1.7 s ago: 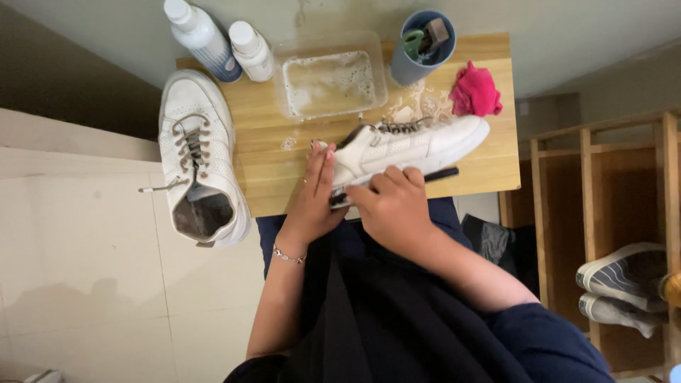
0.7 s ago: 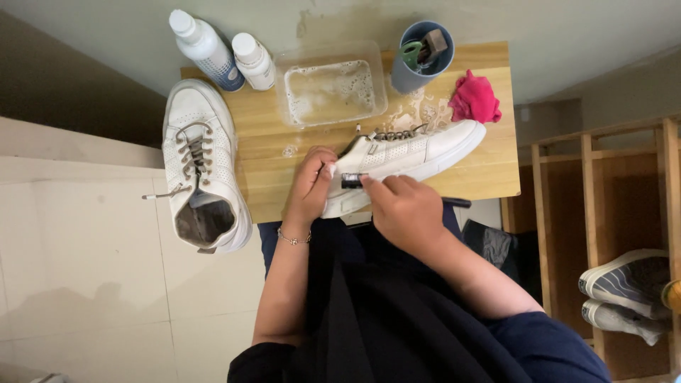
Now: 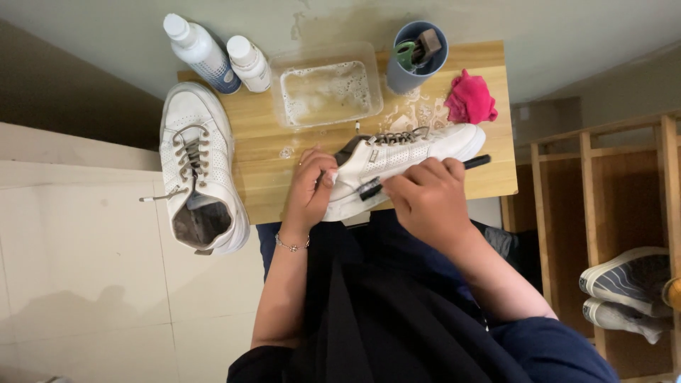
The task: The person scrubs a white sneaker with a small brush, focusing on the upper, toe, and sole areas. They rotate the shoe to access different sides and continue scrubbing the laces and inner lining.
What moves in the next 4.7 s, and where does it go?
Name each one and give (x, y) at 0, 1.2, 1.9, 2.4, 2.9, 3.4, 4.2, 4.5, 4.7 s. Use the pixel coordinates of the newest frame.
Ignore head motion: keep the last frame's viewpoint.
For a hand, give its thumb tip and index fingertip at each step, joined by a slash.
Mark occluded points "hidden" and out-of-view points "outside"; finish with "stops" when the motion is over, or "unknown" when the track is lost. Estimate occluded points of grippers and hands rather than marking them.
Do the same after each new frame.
white lace-up sneaker: (396, 164) (399, 166) (401, 177) (407, 178) (402, 172) (409, 168) (404, 172) stops
small black brush: (426, 177) (388, 194) (499, 151) (449, 103) (434, 159) (415, 190) (401, 192) (442, 184) (411, 201)
left hand: (331, 170)/(339, 176) (331, 174)/(341, 177) (357, 189)/(345, 191) (353, 184)/(348, 181) (332, 181)/(340, 181) (332, 179)/(339, 182) (325, 177)/(339, 178) (331, 175)/(332, 181) (327, 170)/(327, 174)
right hand: (388, 183)/(394, 190) (349, 195)/(350, 203) (466, 145)/(466, 143) (422, 108)/(415, 105) (405, 172)/(397, 172) (378, 192)/(377, 199) (365, 190)/(362, 194) (401, 179)/(410, 190) (372, 199)/(379, 212)

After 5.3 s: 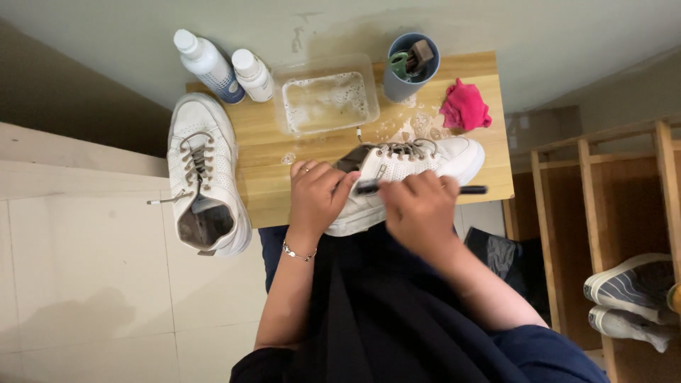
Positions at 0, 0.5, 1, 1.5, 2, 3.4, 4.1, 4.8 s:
small black brush: (421, 189) (417, 188) (430, 180) (427, 188) (404, 202) (396, 216) (403, 199) (383, 217)
left hand: (357, 175)/(345, 184) (352, 169)/(344, 183) (342, 171)/(342, 175) (340, 175)/(344, 177) (340, 174)/(344, 176) (322, 177)/(323, 181) (322, 174)/(325, 179) (326, 173)/(326, 178)
right hand: (386, 187)/(390, 194) (383, 190)/(386, 193) (396, 177)/(395, 180) (390, 182)/(394, 191) (373, 196)/(374, 199) (364, 208)/(373, 215) (374, 190)/(382, 194) (353, 211)/(359, 219)

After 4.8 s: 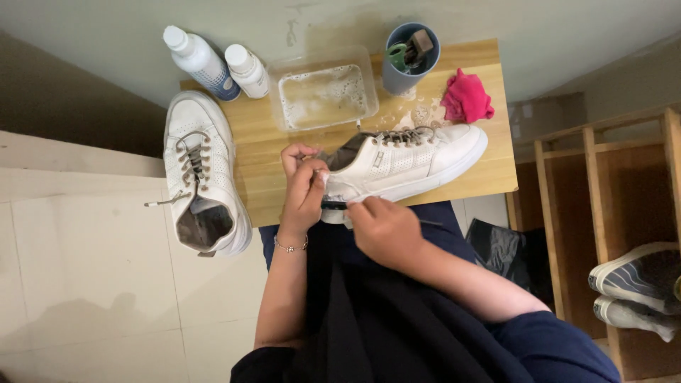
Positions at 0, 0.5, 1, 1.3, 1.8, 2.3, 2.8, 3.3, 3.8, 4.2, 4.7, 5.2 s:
small black brush: (383, 214) (406, 213) (456, 196) (450, 197) (451, 181) (466, 171) (466, 108) (467, 118) (430, 183) (430, 184) (421, 200) (438, 195)
left hand: (324, 171)/(324, 175) (323, 169)/(323, 174) (319, 169)/(321, 174) (319, 168)/(319, 175) (364, 164)/(352, 168) (359, 168)/(353, 168) (363, 179)/(359, 180) (361, 177)/(356, 177) (358, 179)/(356, 180) (357, 178)/(354, 178) (354, 175)/(352, 175) (352, 173)/(352, 172)
right hand: (352, 209)/(359, 217) (375, 206)/(385, 215) (428, 181)/(430, 187) (422, 194)/(425, 198) (417, 183)/(415, 190) (429, 163)/(429, 174) (436, 109)/(432, 105) (440, 121)/(434, 114) (395, 183)/(397, 183) (395, 180)/(395, 180) (387, 195)/(387, 197) (401, 188)/(406, 190)

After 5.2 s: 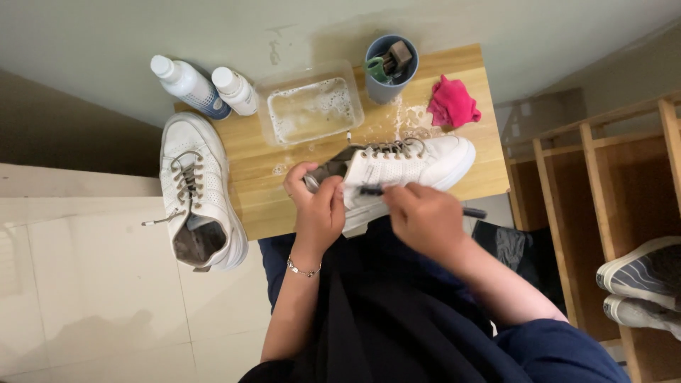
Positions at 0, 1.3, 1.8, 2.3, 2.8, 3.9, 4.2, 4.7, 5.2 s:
small black brush: (424, 202) (419, 183) (418, 181) (412, 187) (424, 181) (452, 111) (429, 167) (444, 174) (431, 199)
right hand: (387, 197)/(393, 198) (383, 175)/(388, 171) (383, 174)/(385, 173) (376, 182)/(379, 178) (389, 174)/(394, 172) (419, 124)/(416, 120) (391, 183)/(394, 176) (408, 166)/(414, 166) (397, 191)/(404, 196)

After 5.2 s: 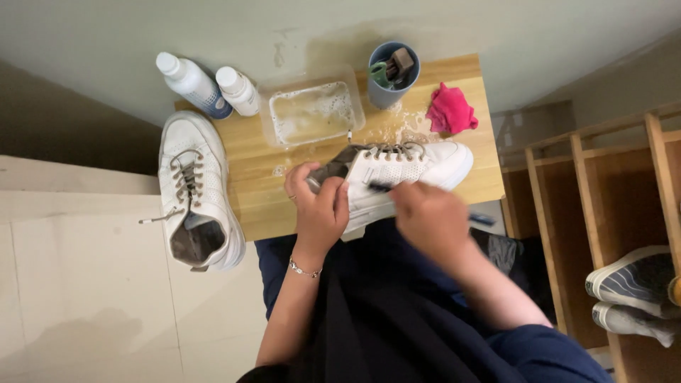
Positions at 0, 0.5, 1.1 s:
small black brush: (431, 203) (403, 219) (417, 220)
right hand: (398, 195)/(404, 200) (375, 212)/(376, 218) (384, 214)/(389, 217)

